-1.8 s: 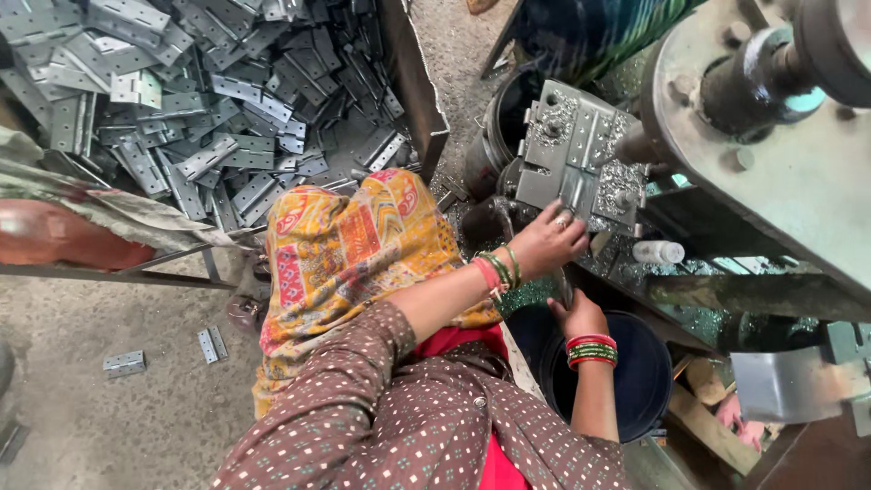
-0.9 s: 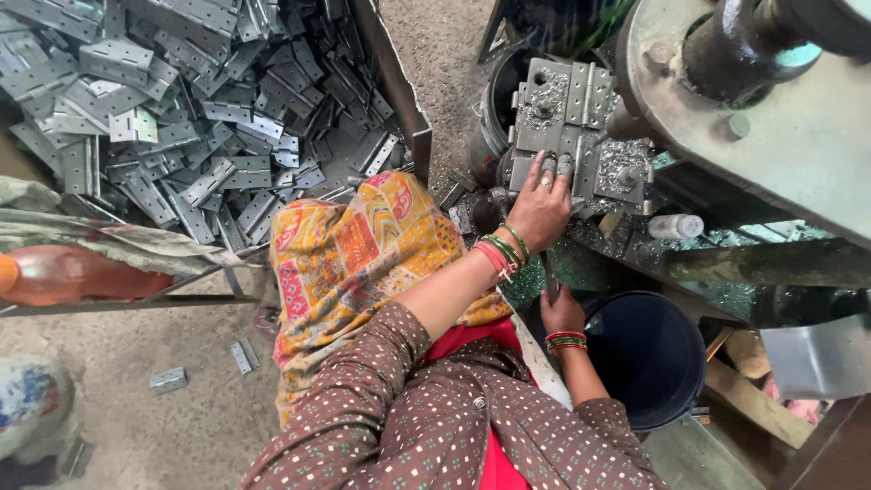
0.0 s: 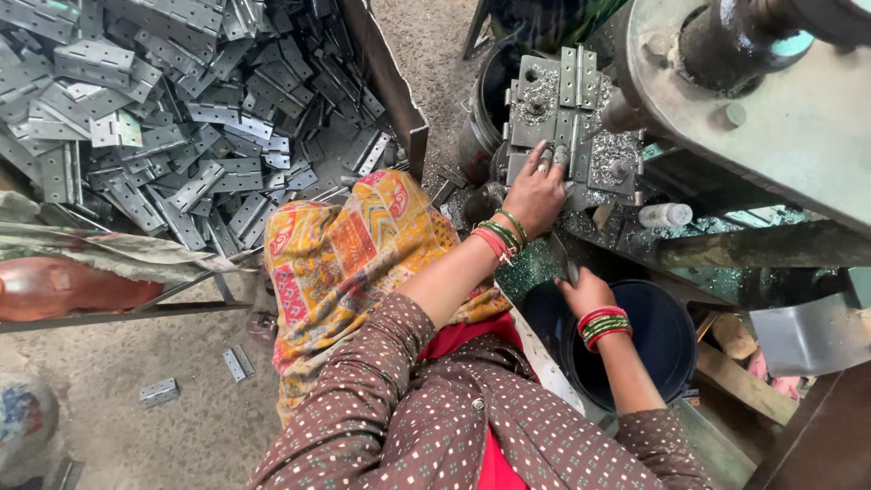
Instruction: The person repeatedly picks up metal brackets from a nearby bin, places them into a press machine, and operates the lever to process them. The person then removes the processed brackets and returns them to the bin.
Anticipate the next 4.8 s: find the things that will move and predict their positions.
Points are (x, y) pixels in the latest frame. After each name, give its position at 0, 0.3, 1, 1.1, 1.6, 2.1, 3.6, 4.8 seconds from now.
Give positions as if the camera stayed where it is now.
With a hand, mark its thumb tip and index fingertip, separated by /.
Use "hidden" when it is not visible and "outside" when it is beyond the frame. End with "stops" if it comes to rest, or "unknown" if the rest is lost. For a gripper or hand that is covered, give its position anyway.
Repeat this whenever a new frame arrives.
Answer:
metal press lever handle: (568, 267) (541, 281) (542, 280) (544, 277) (544, 283) (564, 275) (562, 279) (555, 285)
perforated steel hinge bracket: (570, 140) (569, 146) (574, 136) (571, 131) (581, 121) (573, 144) (568, 169) (574, 163)
left hand: (553, 192)/(549, 181) (553, 193)/(550, 181) (556, 175)/(553, 156) (554, 179)/(550, 167) (564, 165)/(559, 158) (561, 203)/(554, 197) (560, 198)/(558, 173) (558, 197)/(556, 172)
right hand: (557, 284)/(576, 286) (536, 287)/(549, 282) (535, 289)/(551, 285) (534, 289)/(547, 283) (537, 294)/(552, 289) (558, 284)/(576, 274) (550, 290)/(571, 289) (545, 297)/(565, 293)

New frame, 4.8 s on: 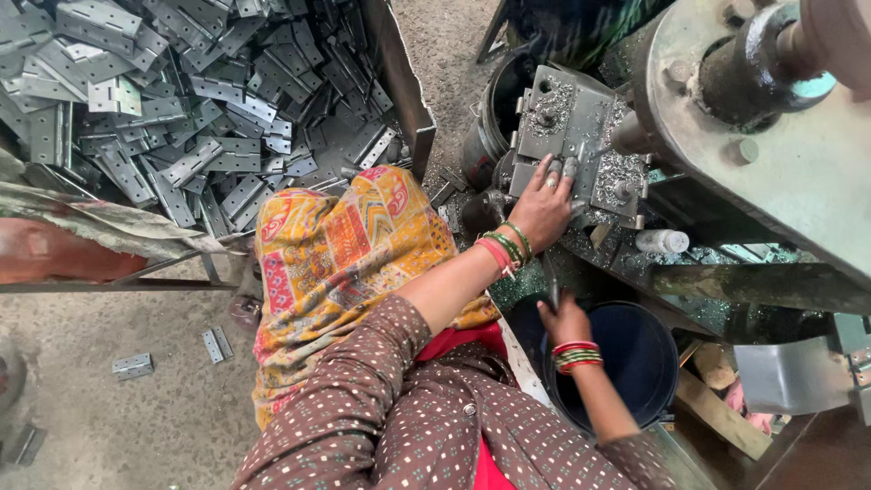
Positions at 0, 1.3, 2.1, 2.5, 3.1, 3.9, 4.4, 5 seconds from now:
metal press lever handle: (553, 289) (550, 288) (561, 277) (567, 260) (565, 257) (568, 266) (564, 267) (541, 279)
perforated steel hinge bracket: (578, 166) (588, 138) (587, 112) stops
perforated steel hinge bracket: hidden hidden hidden hidden (280, 63) (553, 162) (567, 181) (573, 163)
left hand: (561, 200)/(560, 175) (565, 193)/(567, 172) (548, 199)/(551, 181) (317, 76)/(304, 50) (297, 81)/(295, 69) (543, 209)/(569, 184) (558, 228)/(558, 196) (561, 195)/(557, 172)
right hand: (541, 300)/(561, 297) (538, 295)/(558, 289) (536, 299)/(561, 283) (554, 282)/(573, 275) (559, 276)/(574, 278) (558, 282)/(578, 282) (555, 283)/(576, 281) (537, 284)/(549, 284)

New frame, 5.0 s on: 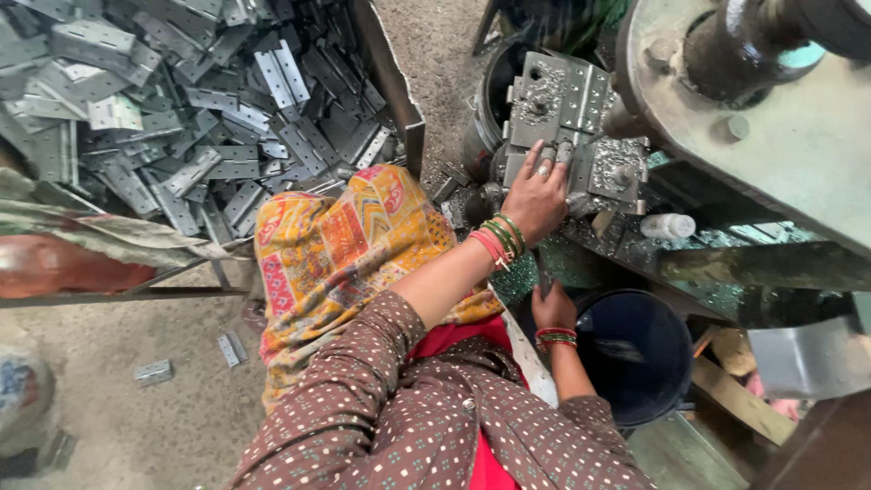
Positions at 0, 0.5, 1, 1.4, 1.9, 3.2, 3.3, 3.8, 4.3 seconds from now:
metal press lever handle: (543, 276) (561, 275) (566, 276) (549, 276) (552, 283) (574, 281) (575, 275) (570, 279) (543, 290)
perforated steel hinge bracket: (587, 98) (586, 89) (596, 79) hidden hidden hidden hidden hidden hidden
perforated steel hinge bracket: (572, 159) (574, 150) (581, 142) (584, 126) (581, 119) (564, 176) (559, 175) (568, 172) (571, 173)
left hand: (559, 193)/(556, 170) (558, 187)/(558, 165) (562, 186)/(557, 168) (560, 175)/(559, 159) (562, 169)/(558, 154) (557, 196)/(555, 180) (538, 189)/(538, 155) (559, 203)/(555, 184) (558, 206)/(559, 181)
right hand: (540, 282)/(552, 281) (551, 287)/(569, 284) (552, 290)/(573, 281) (539, 284)/(555, 276) (544, 293)/(561, 289) (565, 295)/(585, 276) (564, 297)/(586, 282) (561, 293)/(583, 289) (535, 298)/(549, 297)

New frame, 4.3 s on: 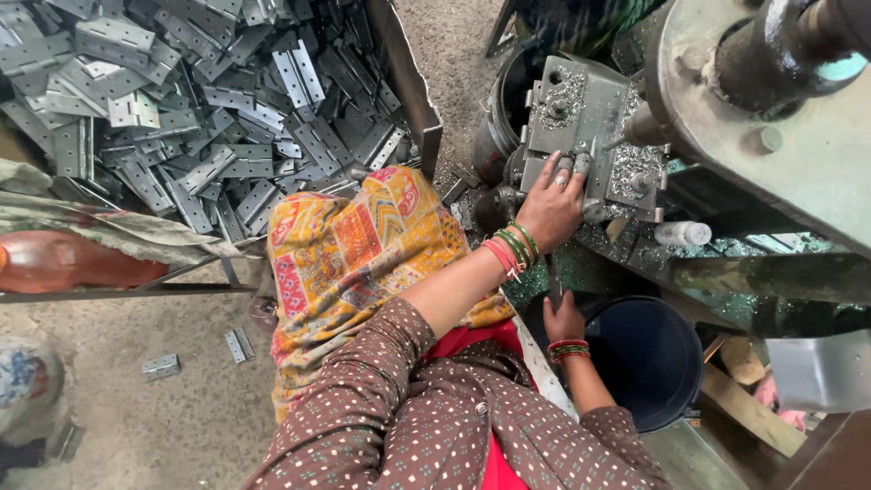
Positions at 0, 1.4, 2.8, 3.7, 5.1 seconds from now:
metal press lever handle: (555, 289) (553, 273) (591, 258) (578, 242) (581, 266)
perforated steel hinge bracket: (587, 167) (590, 124) (597, 96) stops
perforated steel hinge bracket: hidden hidden (278, 58) (344, 73) (589, 163)
left hand: (573, 201)/(574, 176) (572, 174)/(572, 152) (303, 60)/(290, 46) (336, 90)/(331, 75) (577, 191)/(578, 169)
right hand: (548, 296)/(561, 296) (547, 284)/(561, 281) (566, 272)/(581, 271) (568, 262)/(587, 263) (569, 278)/(589, 280)

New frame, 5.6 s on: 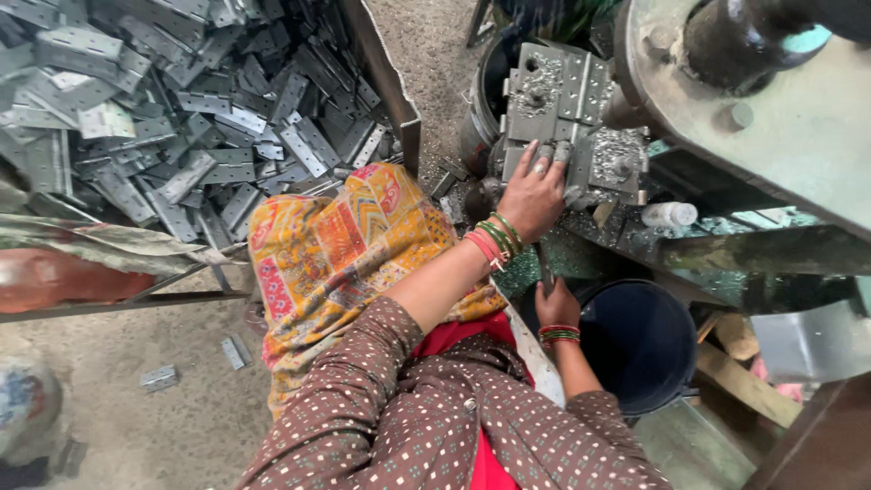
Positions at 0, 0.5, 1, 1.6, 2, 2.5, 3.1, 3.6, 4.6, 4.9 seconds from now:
metal press lever handle: (546, 272) (551, 275) (565, 264) (563, 271) (551, 268) (545, 270) (543, 265) (560, 261) (552, 267) (568, 258)
perforated steel hinge bracket: (582, 90) (578, 77) (583, 70) (584, 67) hidden hidden hidden hidden hidden hidden
perforated steel hinge bracket: (569, 151) (569, 140) (574, 135) (574, 132) (574, 114) (575, 119) (576, 112) (581, 96) (577, 99) (574, 125)
left hand: (553, 190)/(553, 170) (555, 173)/(556, 157) (553, 188)/(553, 173) (555, 175)/(555, 158) (555, 167)/(554, 154) (551, 171)/(549, 160) (553, 174)/(554, 157) (558, 160)/(554, 157) (566, 153)/(559, 143) (561, 186)/(556, 170)
right hand: (539, 279)/(549, 281) (544, 286)/(564, 293) (553, 283)/(570, 285) (548, 286)/(565, 289) (539, 281)/(556, 282) (534, 278)/(550, 282) (536, 276)/(551, 279) (545, 281)/(563, 285) (541, 275)/(557, 279) (555, 276)/(574, 279)

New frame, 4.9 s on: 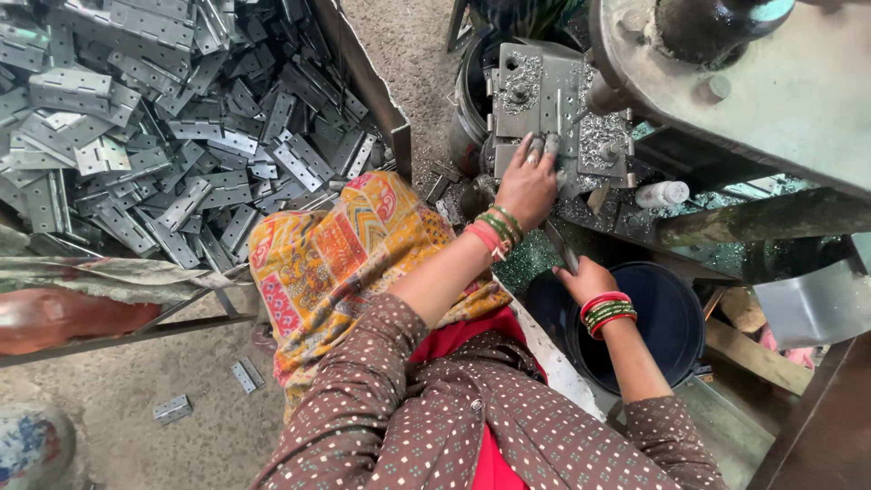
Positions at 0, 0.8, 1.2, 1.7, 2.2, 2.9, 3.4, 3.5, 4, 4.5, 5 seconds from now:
metal press lever handle: (568, 253) (545, 275) (564, 262) (570, 263) (569, 262) (549, 268) (566, 264) (560, 271) (567, 263) (567, 266) (552, 268)
perforated steel hinge bracket: (558, 120) (561, 107) (556, 127) (581, 183) (542, 148) (560, 146) (563, 133) (565, 132) (566, 126) (568, 116) (568, 114)
left hand: (551, 179)/(546, 165) (552, 159)/(547, 152) (549, 189)/(550, 182) (581, 205)/(584, 187) (537, 169)/(516, 135) (554, 180)/(551, 156) (554, 170)/(553, 143) (556, 164)/(555, 135) (554, 171)/(550, 154) (558, 152)/(555, 134) (559, 163)/(553, 146)
right hand: (556, 272)/(576, 273) (537, 276)/(550, 277) (554, 278)/(572, 278) (558, 275)/(575, 279) (557, 276)/(576, 276) (544, 277)/(557, 279) (555, 281)/(574, 285) (550, 277)/(565, 281) (554, 277)/(573, 281) (556, 278)/(576, 283) (547, 275)/(560, 274)

